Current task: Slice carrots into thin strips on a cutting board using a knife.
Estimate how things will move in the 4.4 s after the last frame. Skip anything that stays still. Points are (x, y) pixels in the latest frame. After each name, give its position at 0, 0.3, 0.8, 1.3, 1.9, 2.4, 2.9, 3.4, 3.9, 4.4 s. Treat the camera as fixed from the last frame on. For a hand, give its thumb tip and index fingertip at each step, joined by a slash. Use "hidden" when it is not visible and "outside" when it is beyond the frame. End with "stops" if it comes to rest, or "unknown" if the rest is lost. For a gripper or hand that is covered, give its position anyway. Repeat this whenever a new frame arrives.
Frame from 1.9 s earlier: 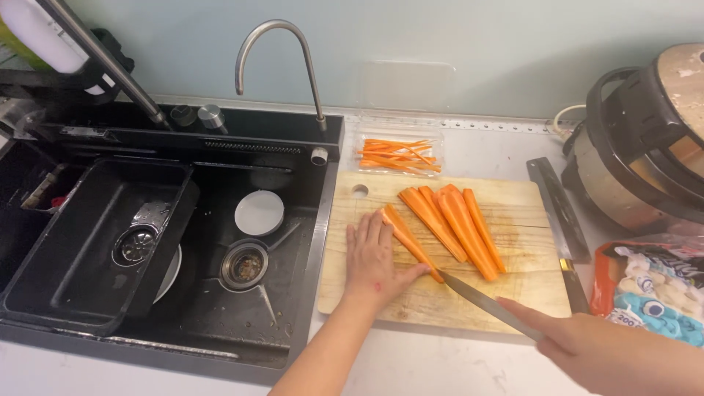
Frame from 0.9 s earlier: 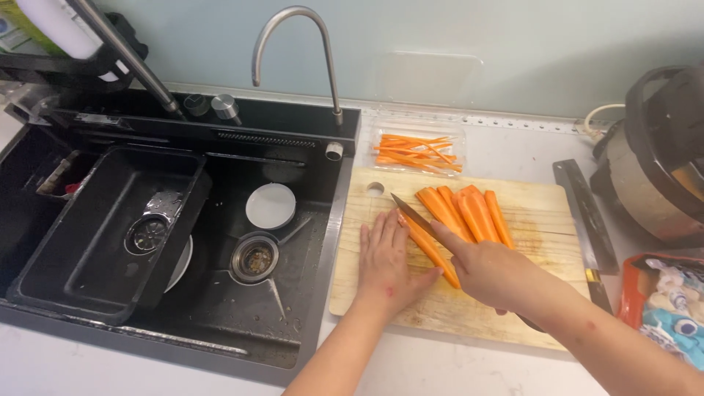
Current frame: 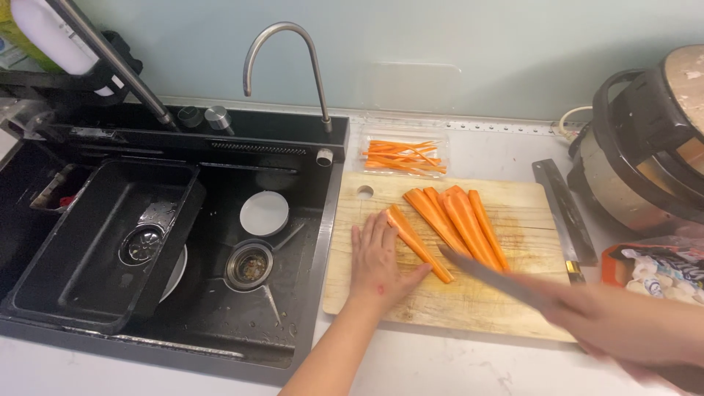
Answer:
kitchen knife with dark handle: (556, 308) (455, 254) (451, 252) (513, 301) (551, 301) (444, 257) (478, 281) (559, 269) (545, 229) (548, 233)
long carrot slice: (418, 243) (415, 245) (414, 246) (413, 241) (416, 245) (413, 250) (415, 245) (421, 247) (395, 195) (405, 135)
long carrot slice: (430, 219) (430, 219) (430, 219) (430, 219) (430, 219) (430, 219) (430, 219) (430, 219) (430, 219) (454, 214)
left hand: (426, 268)/(392, 220) (422, 266)/(389, 220) (420, 265)/(389, 221) (420, 263)/(388, 220) (398, 237)/(386, 226) (384, 222)/(378, 225) (385, 219)/(378, 224) (388, 227)/(411, 211) (379, 197)/(380, 187) (425, 211)/(432, 200)
right hand: (546, 311)/(513, 275) (442, 255)/(428, 220) (437, 250)/(420, 217) (503, 295)/(462, 260) (541, 309)/(507, 276) (435, 257)/(416, 225) (473, 280)/(440, 243) (549, 274)/(519, 242) (537, 227)/(523, 201) (537, 229)/(528, 205)

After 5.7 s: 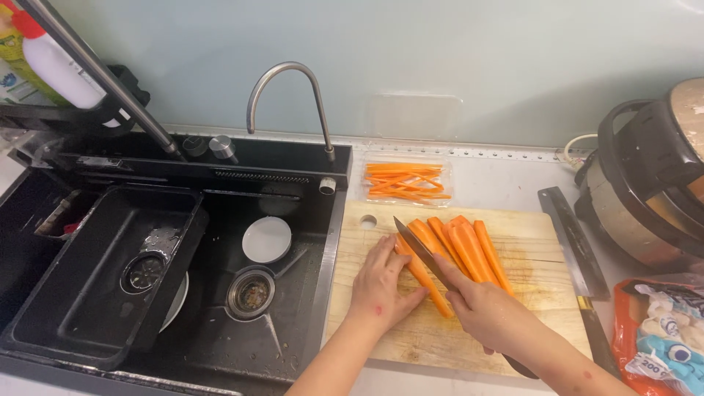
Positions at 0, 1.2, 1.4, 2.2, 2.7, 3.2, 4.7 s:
kitchen knife with dark handle: (458, 291) (551, 335) (473, 290) (496, 320) (568, 364) (454, 288) (455, 289)
left hand: (421, 292)/(407, 259) (424, 285)/(404, 261) (423, 284)/(403, 259) (419, 280)/(402, 259) (417, 273)/(397, 254) (391, 241)/(381, 249) (391, 246)/(384, 250)
right hand: (446, 293)/(435, 253) (528, 336)/(504, 294) (456, 291)/(442, 257) (486, 319)/(457, 275) (561, 368)/(519, 329) (439, 284)/(426, 251) (440, 287)/(429, 252)

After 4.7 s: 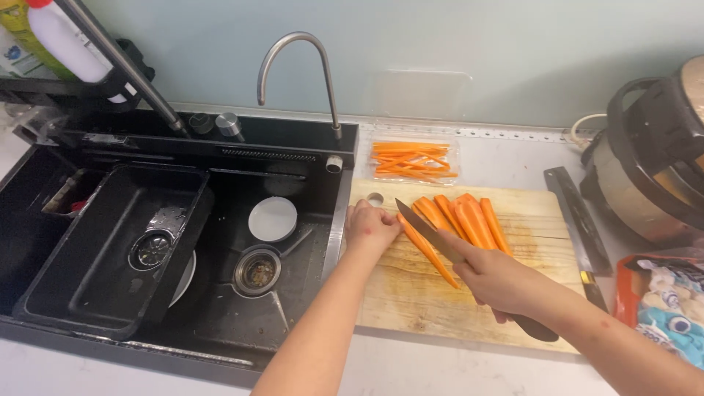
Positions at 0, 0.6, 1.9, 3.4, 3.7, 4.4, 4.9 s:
kitchen knife with dark handle: (469, 265) (471, 266) (555, 233) (479, 262) (475, 265) (546, 324) (545, 294)
long carrot slice: (427, 250) (428, 251) (423, 176) hidden hidden hidden hidden
long carrot slice: (437, 218) (437, 218) (437, 218) (439, 245) (438, 244) (436, 243) (434, 249)
left hand: (401, 226)/(394, 230) (401, 224)/(394, 229) (396, 181)/(397, 173) (436, 260)/(419, 235) (433, 256)/(418, 235) (430, 253)/(416, 235) (406, 226)/(401, 227)
right hand: (454, 263)/(441, 229) (458, 265)/(437, 229) (540, 223)/(538, 202) (465, 262)/(455, 225) (462, 262)/(449, 228) (543, 326)/(496, 278) (531, 294)/(506, 253)

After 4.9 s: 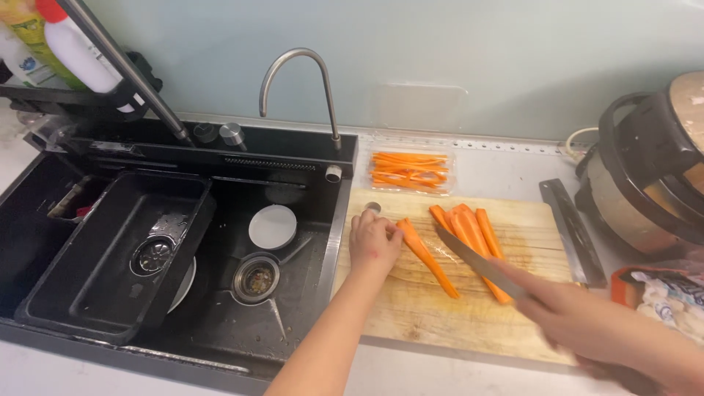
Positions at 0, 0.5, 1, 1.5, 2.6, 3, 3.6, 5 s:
kitchen knife with dark handle: (533, 303) (461, 269) (500, 307) (564, 344) (456, 265) (522, 323) (494, 283) (547, 332)
right hand: (519, 303)/(497, 262) (451, 267)/(434, 232) (494, 305)/(463, 263) (560, 352)/(519, 311) (445, 264)/(425, 228) (513, 318)/(476, 281) (473, 279)/(460, 243) (547, 327)/(508, 287)

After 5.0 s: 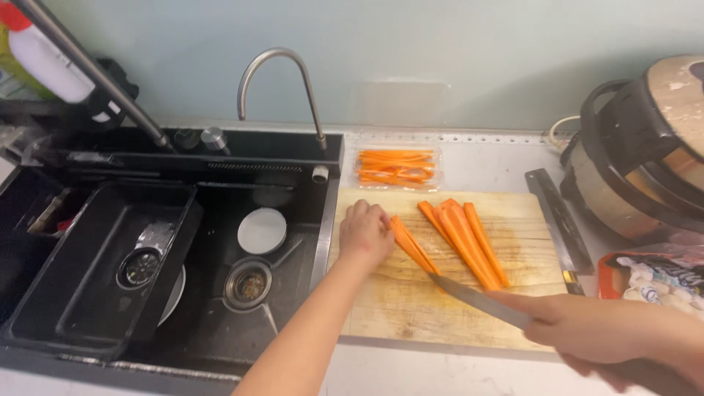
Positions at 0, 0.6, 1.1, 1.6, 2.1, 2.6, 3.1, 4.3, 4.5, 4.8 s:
kitchen knife with dark handle: (539, 328) (543, 251) (545, 240) (499, 242) (453, 262) (470, 267) (471, 275) (584, 357) (577, 325) (474, 272)
long carrot slice: (414, 247) (409, 233) hidden hidden hidden hidden hidden hidden hidden hidden
thin tapered carrot slice: (438, 227) (438, 227) (445, 227) (437, 250) (419, 267) (429, 260) stops
left hand: (390, 233)/(386, 224) (373, 237)/(384, 220) (431, 206)/(436, 194) (393, 242)/(416, 237) (395, 240)/(399, 227) (428, 266)/(414, 252) (403, 235)/(396, 241) (406, 236)/(396, 238) (403, 236)/(394, 237) (400, 236)/(393, 236)
right hand: (539, 324)/(499, 285) (536, 251)/(520, 222) (527, 236)/(523, 213) (473, 254)/(490, 206) (440, 272)/(446, 221) (459, 268)/(452, 226) (463, 275)/(443, 238) (601, 363)/(546, 321) (566, 333)/(526, 295) (462, 271)/(444, 239)

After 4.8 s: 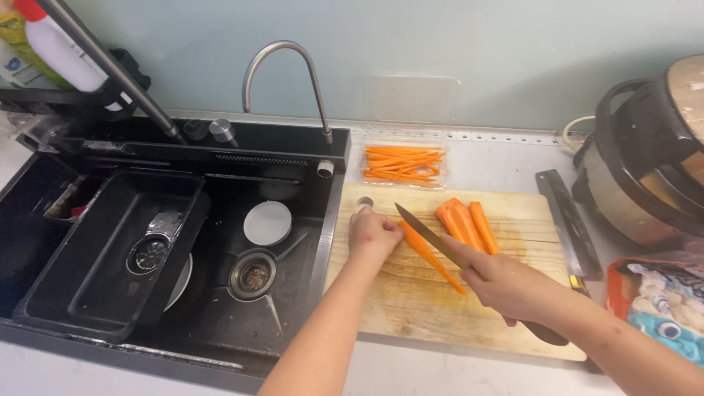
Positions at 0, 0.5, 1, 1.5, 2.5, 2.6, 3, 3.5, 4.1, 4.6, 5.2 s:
kitchen knife with dark handle: (473, 271) (467, 268) (550, 325) (460, 269) (565, 277) (555, 258) (512, 229) (499, 228) (492, 226) (501, 222) (457, 263)
thin tapered carrot slice: (431, 256) (431, 261) (428, 250) (430, 258) (434, 262) (427, 249) (413, 180) (409, 161) stops
thick carrot slice: (462, 225) (462, 225) (462, 225) (462, 225) (462, 225) (462, 225) (462, 225) (471, 230) (474, 224) (439, 259) (422, 253)
broad carrot slice: hidden hidden hidden hidden hidden hidden hidden hidden hidden (483, 249) (475, 234)
left hand: (402, 231)/(395, 232) (401, 233)/(393, 235) (402, 231)/(394, 232) (399, 232)/(392, 235) (407, 241)/(423, 228) (405, 249)/(416, 238) (386, 190)/(386, 180) (435, 209)/(430, 197) (466, 220)/(454, 208) (417, 235)/(422, 217) (424, 275)/(399, 231)
right hand: (460, 269)/(444, 235) (467, 269)/(435, 233) (547, 326)/(511, 282) (449, 268)/(429, 232) (553, 278)/(530, 247) (539, 256)/(524, 224) (482, 245)/(510, 189) (475, 250)/(508, 195) (476, 240)/(505, 186) (478, 240)/(513, 185) (451, 262)/(440, 230)

